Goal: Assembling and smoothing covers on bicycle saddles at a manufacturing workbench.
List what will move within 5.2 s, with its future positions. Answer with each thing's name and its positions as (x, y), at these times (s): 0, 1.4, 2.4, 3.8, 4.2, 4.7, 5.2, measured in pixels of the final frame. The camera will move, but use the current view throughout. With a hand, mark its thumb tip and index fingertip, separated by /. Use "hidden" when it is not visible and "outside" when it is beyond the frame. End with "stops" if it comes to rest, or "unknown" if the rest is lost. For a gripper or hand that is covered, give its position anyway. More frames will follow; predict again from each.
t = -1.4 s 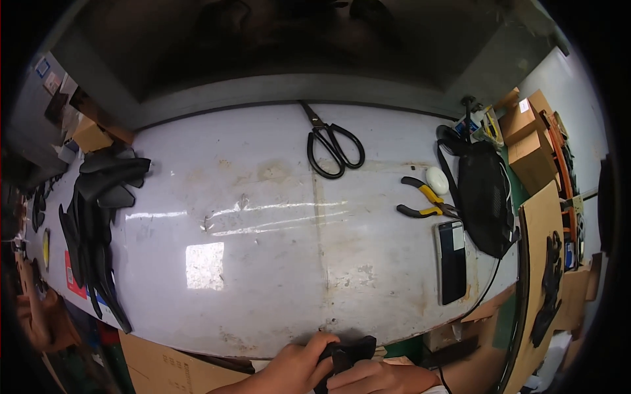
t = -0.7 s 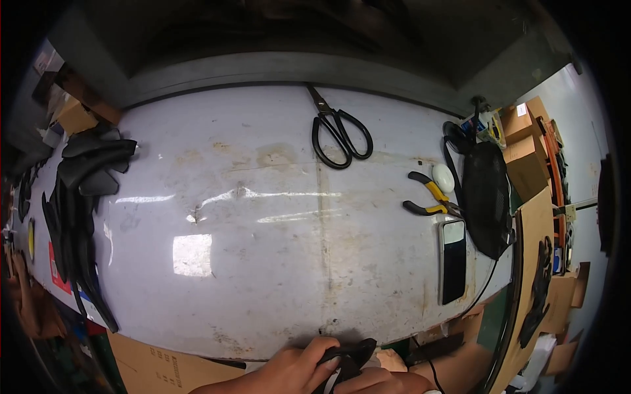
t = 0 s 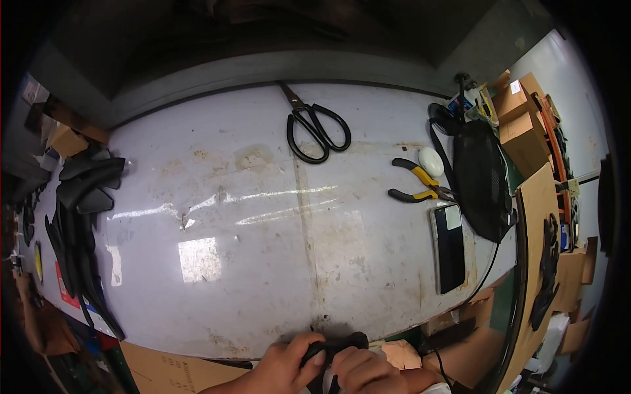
black covered saddle part: (337, 349) (359, 361) (367, 358) (353, 359) (355, 362) (365, 354) (345, 357)
scraper knife with taped handle: (334, 384) hidden hidden (438, 348) (410, 385) (433, 379) (403, 390)
left hand: (323, 358)/(323, 339) (346, 380)/(346, 357) (345, 379)/(331, 374) (341, 386)/(348, 367) outside/(346, 363) outside/(371, 359) (352, 393)/(344, 362)
right hand: outside outside outside (386, 368)/(378, 340) (369, 380)/(383, 363) (376, 384)/(387, 359) outside

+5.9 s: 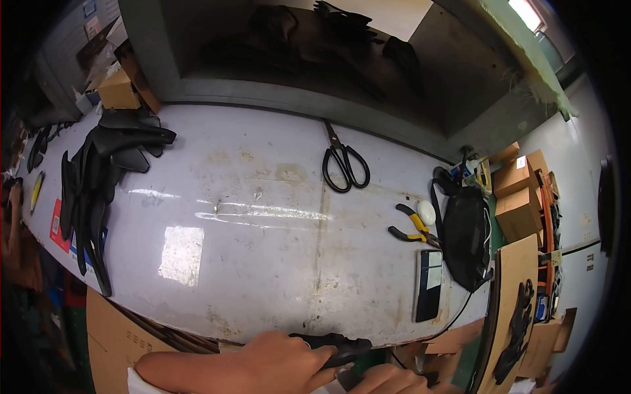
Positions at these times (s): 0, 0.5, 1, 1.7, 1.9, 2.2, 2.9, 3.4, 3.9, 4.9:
black covered saddle part: (333, 350) (331, 348) (320, 358) (361, 333) (363, 330) (361, 316) (358, 338) (346, 351) (293, 357) (296, 363)
scraper knife with taped handle: (363, 370) (350, 360) (362, 366) (332, 387) outside outside (387, 379) (430, 370) (349, 374) (317, 359)
left hand: (333, 377)/(333, 350) (331, 373)/(322, 359) outside/(283, 382) (316, 392)/(333, 359) (319, 388)/(336, 353) (331, 385)/(341, 338) outside/(323, 358) outside/(314, 370) (309, 355)/(316, 345) (313, 362)/(314, 359)
right hand: outside outside outside outside outside outside outside outside/(419, 387) outside outside

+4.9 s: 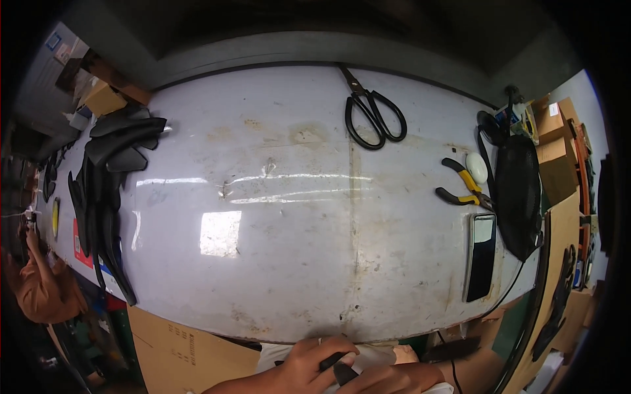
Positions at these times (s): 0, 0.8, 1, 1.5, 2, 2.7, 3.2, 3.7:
black covered saddle part: (331, 361) (325, 365) (324, 365) (324, 364) (326, 361) (308, 384) (327, 341) (326, 322)
scraper knife with taped handle: (349, 376) (351, 368) (397, 364) (350, 368) (377, 372) (411, 228) stops
left hand: (350, 360)/(352, 355) (348, 360)/(354, 351) (347, 360)/(354, 348) (346, 358)/(357, 346) (346, 353)/(353, 347) (158, 374)/(220, 388) (302, 375)/(279, 303) (354, 350)/(319, 299)
right hand: outside outside outside outside outside (337, 367)/(342, 349) (365, 361)/(379, 346) (363, 354)/(380, 339)

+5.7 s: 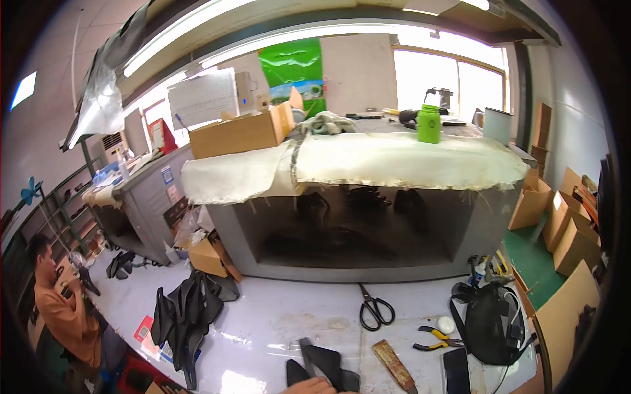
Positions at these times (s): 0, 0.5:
black covered saddle part: (321, 362) (270, 338)
flat black leather cover pieces: (347, 381) (395, 365)
left hand: outside/(327, 393) (253, 342)/(250, 317)
right hand: outside (444, 373)/(439, 374)

